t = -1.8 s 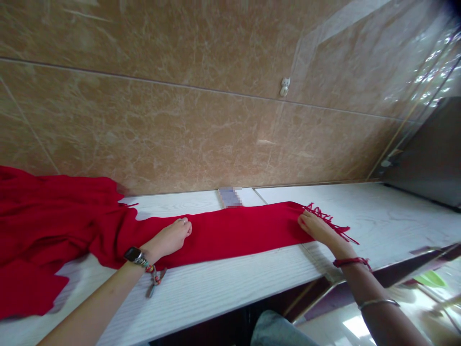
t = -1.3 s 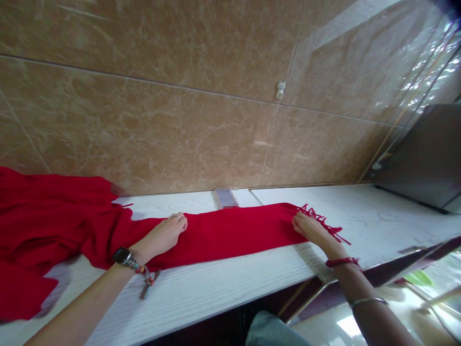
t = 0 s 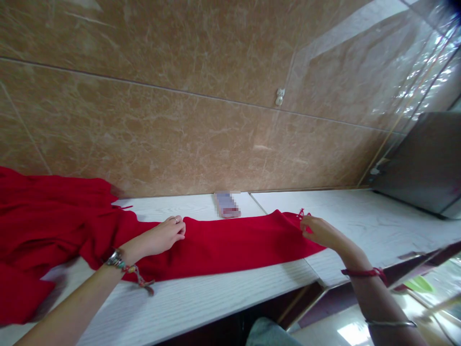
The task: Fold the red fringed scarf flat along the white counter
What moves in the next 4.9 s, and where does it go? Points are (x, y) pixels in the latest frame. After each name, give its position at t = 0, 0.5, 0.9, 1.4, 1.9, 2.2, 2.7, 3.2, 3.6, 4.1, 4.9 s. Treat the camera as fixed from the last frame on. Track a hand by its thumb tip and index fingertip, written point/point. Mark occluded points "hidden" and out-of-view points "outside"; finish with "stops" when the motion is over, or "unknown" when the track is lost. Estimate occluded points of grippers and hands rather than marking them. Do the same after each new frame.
red fringed scarf: (209, 247) (205, 249) (202, 251) (185, 247) (168, 259) (191, 258) (189, 257) (188, 258) (186, 256) (190, 254) (193, 254)
left hand: (183, 234)/(179, 240) (184, 224)/(187, 222) (176, 228)/(177, 228) (155, 217)/(160, 219) (171, 237)/(175, 216) (207, 239)/(213, 228) (200, 231)/(199, 233) (187, 235)/(189, 239) (180, 234)/(188, 234) (183, 231)/(188, 235) (199, 228)/(206, 231)
right hand: (308, 231)/(303, 233) (276, 217)/(271, 215) (263, 222)/(262, 223) (266, 215)/(265, 219) (230, 223)/(225, 223) (232, 228)/(225, 229) (232, 236)/(231, 237) (225, 237)/(225, 238) (227, 241)/(220, 239) (222, 235)/(216, 237) (224, 226)/(214, 230)

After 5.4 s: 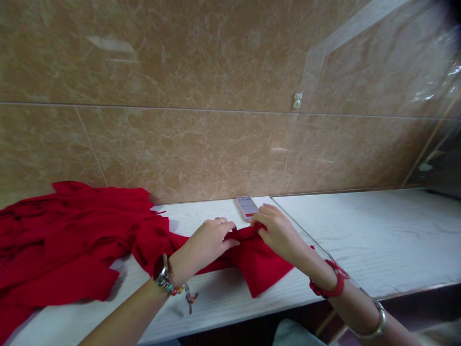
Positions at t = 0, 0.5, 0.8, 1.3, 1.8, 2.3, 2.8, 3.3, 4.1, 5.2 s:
red fringed scarf: (230, 255) (225, 249) (228, 251) (220, 245) (209, 238) (206, 236) (216, 257) (221, 259) (224, 260) (226, 256)
left hand: (233, 236)/(234, 236) (221, 220)/(227, 225) (228, 229)/(227, 231) (206, 214)/(212, 219) (193, 202)/(203, 205) (187, 213)/(197, 214) (231, 230)/(239, 232) (229, 237)/(238, 233) (232, 232)/(239, 231) (234, 234)/(233, 238)
right hand: (261, 225)/(249, 229) (262, 228)/(258, 234) (265, 221)/(258, 226) (254, 228)/(259, 232) (252, 235)/(261, 235) (269, 219)/(256, 209) (262, 225)/(259, 225) (250, 237)/(242, 236) (254, 232)/(247, 239) (264, 229)/(256, 233)

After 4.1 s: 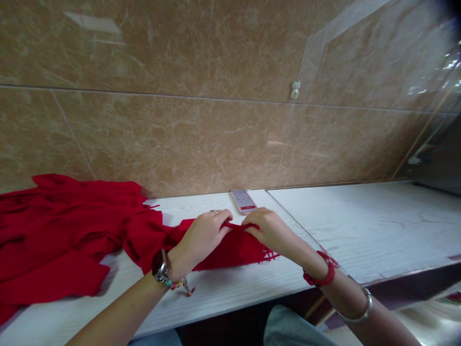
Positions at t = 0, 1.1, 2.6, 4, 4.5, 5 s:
red fringed scarf: (218, 253) (220, 249) (224, 243) (223, 236) (217, 243) (217, 241)
left hand: (226, 225)/(232, 224) (227, 227)/(227, 231) (223, 223)/(226, 227) (219, 223)/(224, 224) (214, 225)/(217, 225) (211, 228)/(212, 223)
right hand: (248, 225)/(240, 231) (258, 222)/(250, 226) (249, 227)/(238, 217) (264, 209)/(257, 214) (277, 199)/(270, 203) (283, 195)/(275, 198)

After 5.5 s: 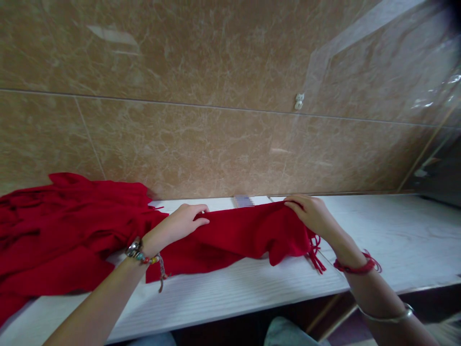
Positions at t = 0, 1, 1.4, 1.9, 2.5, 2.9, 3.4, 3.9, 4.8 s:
red fringed scarf: (212, 241) (213, 240) (198, 218) (201, 245) (191, 222) (202, 233) (207, 243) (217, 237) (218, 244)
left hand: (209, 220)/(208, 222) (201, 220)/(200, 224) (177, 204)/(172, 208) (176, 218)/(171, 225) unknown
right hand: (288, 202)/(281, 205) (291, 201)/(283, 203) (290, 200)/(284, 204) (281, 217)/(282, 221) (303, 199)/(303, 205) (320, 213)/(329, 222) (280, 215)/(282, 216) (278, 221)/(273, 215) (333, 252)/(306, 239)

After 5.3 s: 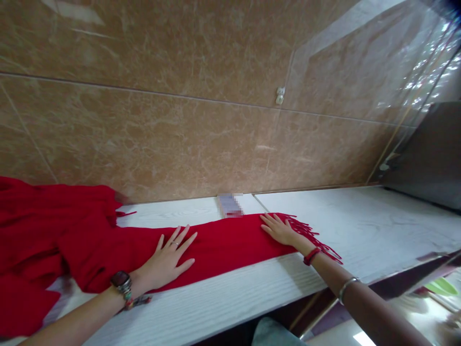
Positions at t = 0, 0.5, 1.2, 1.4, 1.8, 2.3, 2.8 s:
red fringed scarf: (205, 250) (204, 251) (197, 247) (193, 240) (179, 236) (208, 220) (213, 240)
left hand: (193, 258)/(198, 235) (198, 232)/(200, 220) (192, 222)/(195, 223) (180, 213)/(182, 214) (158, 208)/(155, 209) (188, 201)/(186, 207) (202, 248)/(210, 231)
right hand: (263, 229)/(257, 223) (269, 212)/(265, 204) (270, 212)/(263, 216) (267, 214)/(261, 219) (259, 219)/(256, 223) (312, 185)/(314, 191) (277, 204)/(278, 205)

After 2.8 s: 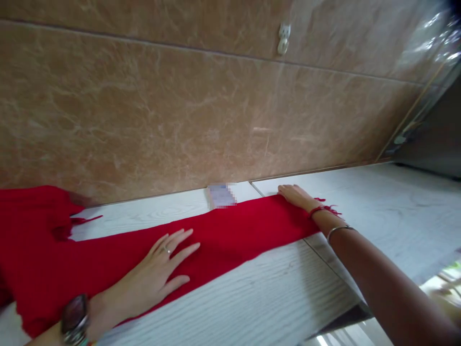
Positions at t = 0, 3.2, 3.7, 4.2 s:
red fringed scarf: (202, 245) (182, 247) (191, 239) (187, 240)
left hand: (183, 263)/(195, 238) (239, 272)/(252, 249) unknown
right hand: (279, 193)/(280, 195) (307, 193)/(304, 197) (325, 207)/(320, 206) (314, 211)/(311, 207)

